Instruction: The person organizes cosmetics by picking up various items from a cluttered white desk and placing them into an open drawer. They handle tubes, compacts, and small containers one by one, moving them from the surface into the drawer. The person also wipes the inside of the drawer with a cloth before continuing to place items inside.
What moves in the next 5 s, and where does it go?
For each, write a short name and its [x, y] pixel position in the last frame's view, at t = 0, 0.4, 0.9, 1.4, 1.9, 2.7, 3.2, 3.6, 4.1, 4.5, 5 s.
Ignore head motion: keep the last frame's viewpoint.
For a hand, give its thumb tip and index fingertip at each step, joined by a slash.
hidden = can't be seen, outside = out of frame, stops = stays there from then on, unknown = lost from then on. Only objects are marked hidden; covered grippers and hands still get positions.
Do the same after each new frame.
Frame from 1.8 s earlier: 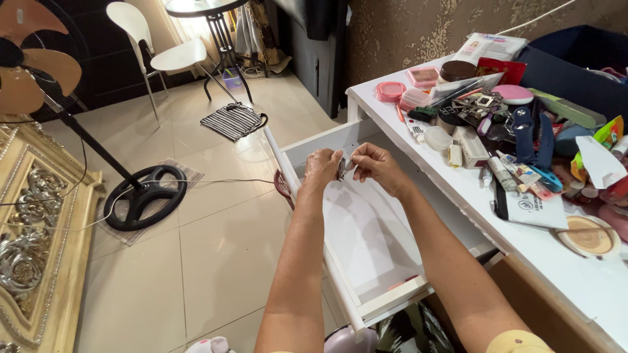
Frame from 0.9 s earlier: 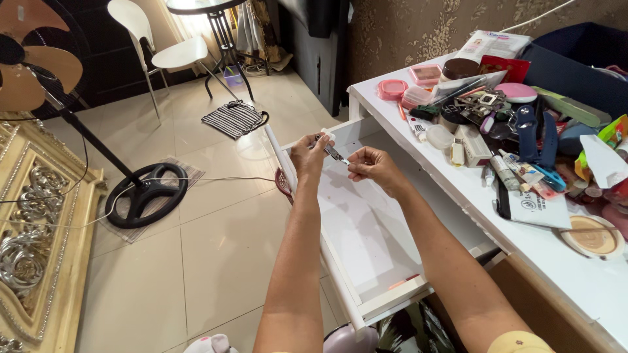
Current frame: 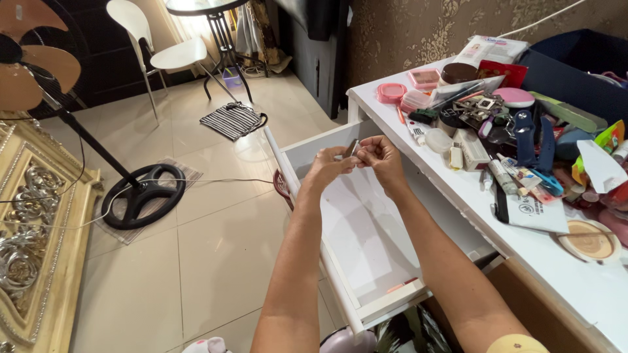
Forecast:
metal nail clipper: [353, 150] [352, 153] [355, 149] [412, 127] [404, 126] stops
crumpled white wipe: hidden hidden hidden [347, 143] [340, 143] [355, 174] [376, 163] [377, 176] [376, 182] [382, 182] [438, 180]
left hand: [358, 160]/[353, 154] [357, 163]/[356, 161] [356, 155]/[353, 149] [339, 144]/[343, 140] [336, 144]/[335, 134] [354, 172]/[352, 166] [376, 162]/[366, 170] [364, 167]/[365, 168] [369, 152]/[372, 154] [360, 138]/[364, 128] [358, 132]/[363, 129]
right hand: [362, 150]/[363, 145] [360, 151]/[358, 144] [362, 148]/[360, 146] [411, 129]/[414, 119] [362, 164]/[357, 156] [354, 185]/[357, 177] [373, 166]/[378, 163] [387, 182]/[380, 178] [375, 183]/[381, 184] [380, 184]/[383, 184] [438, 188]/[445, 182]

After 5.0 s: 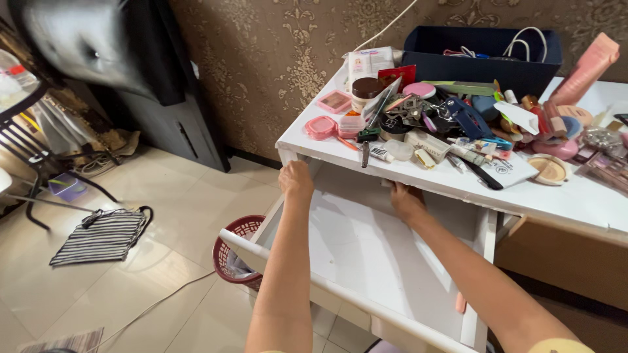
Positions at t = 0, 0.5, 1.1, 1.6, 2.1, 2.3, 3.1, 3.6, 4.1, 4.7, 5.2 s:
crumpled white wipe: [387, 183] [339, 201] [354, 180] [319, 178] [320, 190] [333, 184] hidden hidden [354, 221] [356, 247] [375, 245]
left hand: [302, 178]/[303, 173] [297, 181]/[297, 174] [294, 179]/[295, 175] [293, 179]/[293, 175] [293, 179]/[293, 176] [293, 179]/[294, 176] [294, 181]/[295, 176] [292, 178]/[294, 175] [295, 181]/[295, 176] [300, 182]/[301, 172] [322, 187]/[325, 185]
right hand: [391, 190]/[392, 182] [351, 204]/[346, 199] [365, 185]/[368, 174] [331, 186]/[324, 173] [334, 195]/[327, 190] [342, 187]/[336, 183] [343, 185]/[338, 182] [356, 204]/[346, 201] [366, 224]/[356, 221] [369, 249]/[359, 250] [418, 212]/[406, 188]

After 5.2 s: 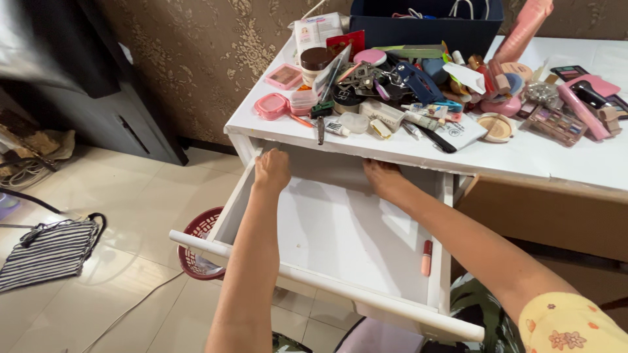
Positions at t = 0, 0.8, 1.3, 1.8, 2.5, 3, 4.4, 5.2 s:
crumpled white wipe: [335, 220] [364, 212] [364, 212] [364, 212] [364, 212] [345, 204] [341, 204] [324, 200]
lip gloss tube with peach cap: [426, 258] [423, 267] [372, 204] [368, 110] [379, 73] stops
left hand: [281, 167]/[284, 165] [340, 187]/[341, 184] [354, 178]/[356, 185] [331, 127]/[334, 120] [294, 126]/[293, 133] [284, 118]/[285, 136] [276, 199]/[275, 194] [328, 208]/[323, 210]
right hand: [379, 180]/[365, 157] [424, 262]/[417, 253] [380, 203]/[377, 201] [376, 118]/[379, 112] [342, 167]/[335, 164] [362, 218]/[364, 210] [350, 210]/[347, 207] [334, 209]/[334, 209]

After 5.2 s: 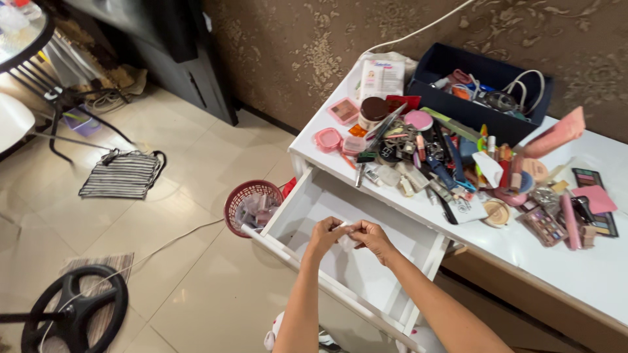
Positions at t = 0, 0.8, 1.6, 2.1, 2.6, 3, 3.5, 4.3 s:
crumpled white wipe: [345, 235] [408, 223] [574, 232] [600, 222] stops
dark green cloth: hidden outside outside outside outside outside [558, 196] [433, 226]
left hand: [347, 229]/[342, 228] [403, 224]/[397, 225] [486, 213]/[488, 210] [535, 218]/[537, 217] [562, 227]/[573, 225] [602, 225]/[602, 219] [459, 168]/[462, 171] [299, 221]/[297, 218]
right hand: [351, 232]/[351, 231] [414, 224]/[414, 219] [565, 227]/[575, 220] [597, 230]/[602, 224] outside outside [498, 207]/[497, 199] [404, 238]/[422, 220]

